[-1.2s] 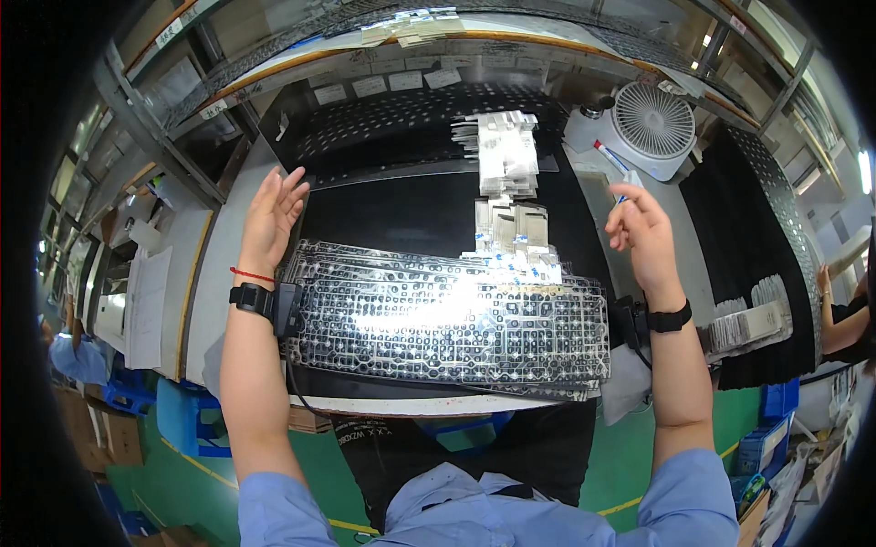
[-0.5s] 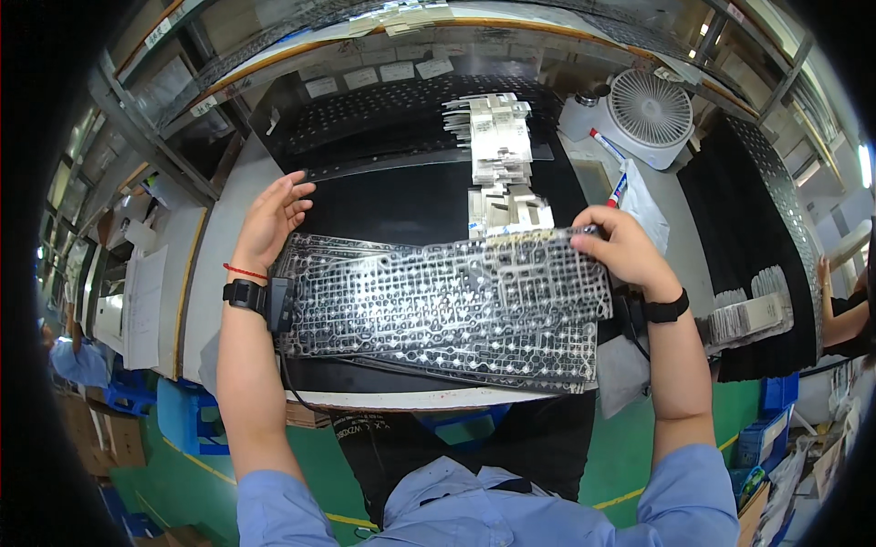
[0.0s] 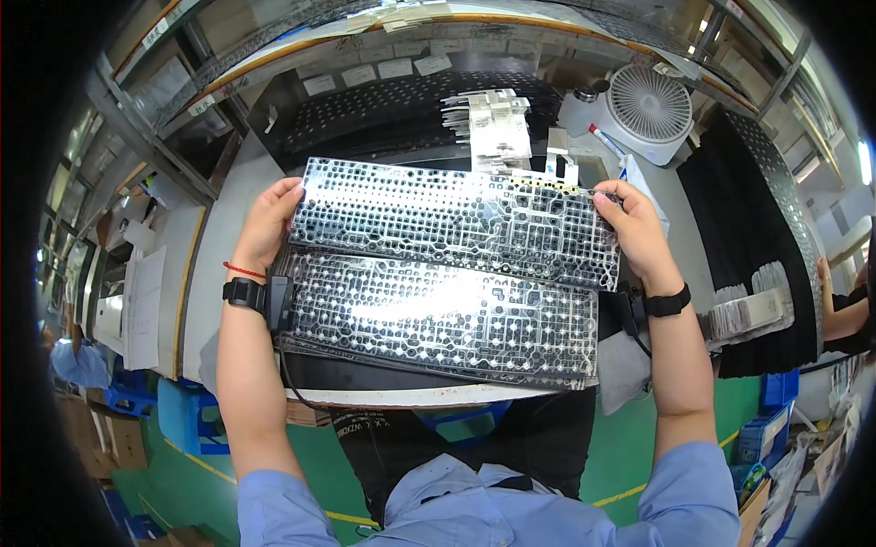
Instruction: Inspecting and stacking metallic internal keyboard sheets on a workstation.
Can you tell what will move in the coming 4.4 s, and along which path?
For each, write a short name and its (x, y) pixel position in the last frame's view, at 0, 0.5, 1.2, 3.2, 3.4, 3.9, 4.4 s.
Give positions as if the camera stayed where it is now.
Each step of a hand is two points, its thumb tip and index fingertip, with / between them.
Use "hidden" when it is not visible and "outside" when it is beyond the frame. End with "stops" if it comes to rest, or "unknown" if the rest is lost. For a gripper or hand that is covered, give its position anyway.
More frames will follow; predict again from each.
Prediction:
left hand: (299, 187)/(311, 186) (297, 185)/(308, 168) (302, 196)/(311, 178) (302, 193)/(311, 173) (301, 195)/(307, 173) (297, 195)/(299, 171) (294, 192)/(296, 170)
right hand: (596, 197)/(590, 196) (597, 196)/(591, 195) (603, 201)/(598, 179) (616, 192)/(608, 174) (622, 192)/(609, 173) (610, 199)/(607, 169) (604, 204)/(605, 169)

